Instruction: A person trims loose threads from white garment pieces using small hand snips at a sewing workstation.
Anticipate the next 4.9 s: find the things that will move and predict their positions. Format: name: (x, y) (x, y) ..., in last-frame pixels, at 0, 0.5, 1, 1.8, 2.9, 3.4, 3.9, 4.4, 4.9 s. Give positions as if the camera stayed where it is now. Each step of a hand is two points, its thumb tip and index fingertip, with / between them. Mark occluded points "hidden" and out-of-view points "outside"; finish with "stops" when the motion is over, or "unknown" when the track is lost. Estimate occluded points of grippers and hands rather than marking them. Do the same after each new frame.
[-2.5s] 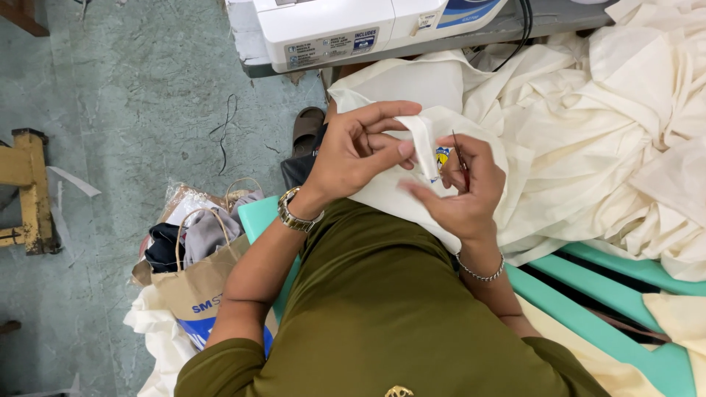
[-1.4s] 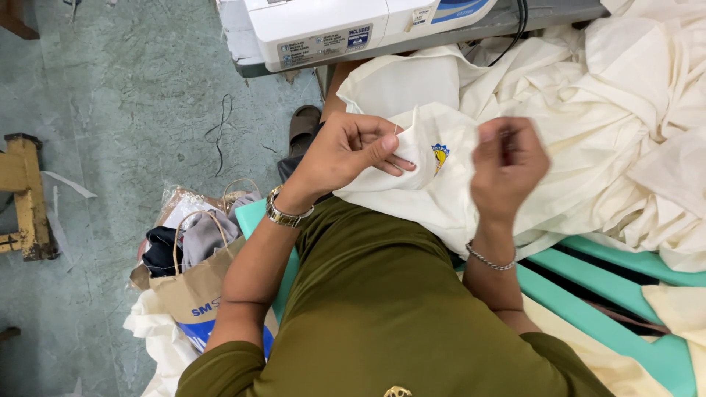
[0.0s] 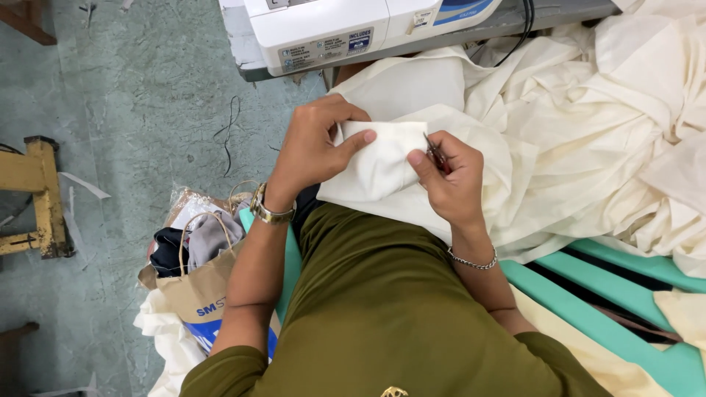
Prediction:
white garment with blue and yellow logo: (410, 171) (418, 179) (413, 183) (397, 177) (402, 143) (406, 143) (387, 171) (402, 143) (384, 177)
small dark red thread snips: (436, 153) (461, 148) (449, 141) hidden (392, 175) (390, 173) (403, 163) (403, 172) (417, 167)
left hand: (376, 131)/(375, 123) (401, 158)/(404, 152) (402, 178)/(413, 180) (355, 153)/(372, 146) (369, 164)/(388, 146) (373, 163)/(392, 142) (370, 161)/(388, 115) (379, 179)/(386, 121) (383, 175)/(373, 154)
right hand: (415, 150)/(416, 157) (437, 143)/(432, 164) (428, 139)/(423, 160) (436, 163)/(419, 164) (393, 167)/(387, 177) (393, 170)/(386, 177) (414, 164)/(395, 169) (383, 165)/(384, 172) (393, 162)/(391, 152)

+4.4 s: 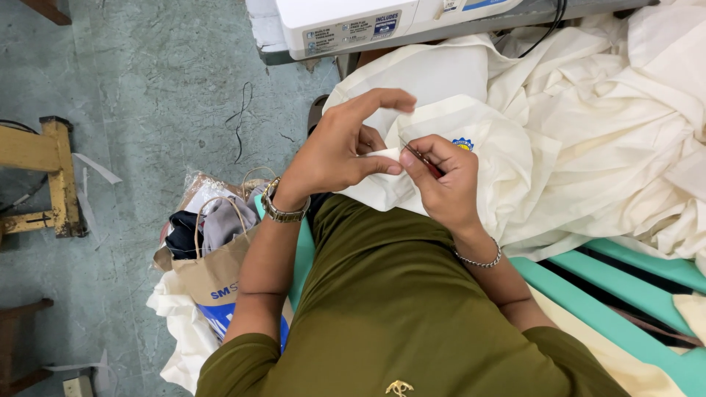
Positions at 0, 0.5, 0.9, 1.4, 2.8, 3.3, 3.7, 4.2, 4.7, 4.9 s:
white garment with blue and yellow logo: (425, 130) (406, 165) (405, 167) (417, 172) (424, 149) (416, 149) (416, 159) (415, 165) (417, 159) (417, 156)
small dark red thread snips: (424, 161) (439, 155) (440, 164) (454, 164) hidden hidden (442, 141) (433, 141) (441, 139) (459, 135)
left hand: (400, 166)/(410, 106) (405, 162)/(396, 140) (393, 145)/(389, 162) (402, 152)/(399, 169) (374, 118)/(371, 90) (383, 124)/(375, 94) (396, 142)/(386, 104) (403, 148)/(396, 113) stops
right hand: (403, 152)/(404, 160) (415, 150)/(413, 139) (414, 160)/(413, 143) (427, 151)/(423, 156) unknown

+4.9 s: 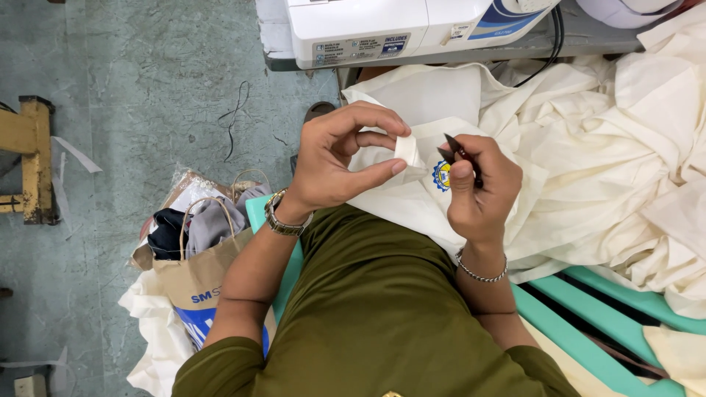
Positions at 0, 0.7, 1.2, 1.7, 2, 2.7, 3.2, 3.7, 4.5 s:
white garment with blue and yellow logo: (419, 174) (416, 179) (420, 178) (421, 175) (412, 183) (422, 187) (419, 175) (433, 157) (412, 179)
small dark red thread snips: (461, 158) (438, 160) (442, 161) (466, 164) (451, 181) (458, 156) (452, 162) (415, 174) (432, 161)
left hand: (405, 163)/(402, 129) (407, 165)/(405, 131) (407, 165)/(406, 133) (407, 166)/(405, 129) (409, 164)/(407, 132) (411, 170)/(423, 168) (388, 155)/(417, 157) (394, 158)/(429, 150) (398, 159)/(433, 118)
right hand: (463, 159)/(440, 148) (432, 166)/(425, 156) (435, 166)/(428, 158) (446, 169)/(440, 147) (411, 165)/(422, 155) (441, 150)/(431, 162) (474, 162)/(432, 166) (430, 171)/(406, 192) (425, 168)/(412, 174)

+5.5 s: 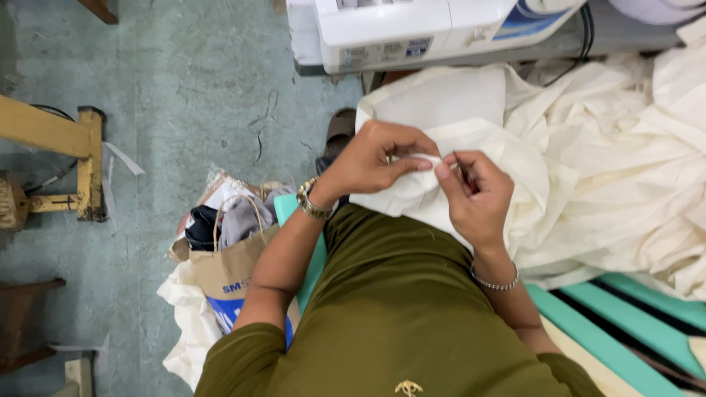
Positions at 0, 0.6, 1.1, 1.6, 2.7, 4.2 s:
white garment with blue and yellow logo: (428, 182) (429, 185) (435, 185) (441, 183) (433, 180) (441, 161)
small dark red thread snips: (466, 178) (475, 190) (478, 184) (476, 175) (453, 170) (447, 187)
left hand: (435, 163)/(441, 159) (428, 160)/(432, 158) (430, 163)/(437, 155) (437, 165)/(445, 159) (430, 153)/(433, 145) (429, 165)/(426, 167)
right hand: (439, 167)/(443, 165) (440, 174)/(449, 167) (444, 168)/(453, 160) (457, 163)/(453, 165) (451, 164)/(447, 167) (445, 184)/(440, 185)

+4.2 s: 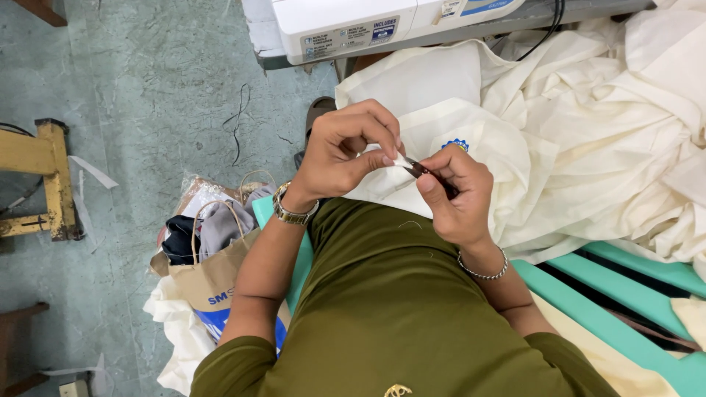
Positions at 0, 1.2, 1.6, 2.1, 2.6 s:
white garment with blue and yellow logo: (417, 149) (412, 148) (415, 159) (416, 159) (416, 166)
small dark red thread snips: (427, 174) (433, 178) (441, 190) (447, 193) (442, 174)
left hand: (405, 154)/(401, 157) (398, 156)/(392, 151) (404, 161)/(390, 179) (407, 163)/(399, 178) (376, 147)/(382, 168)
right hand: (424, 172)/(420, 172) (397, 180)/(409, 167) (411, 183)/(420, 177) (417, 179)/(421, 174) (444, 181)/(441, 163)

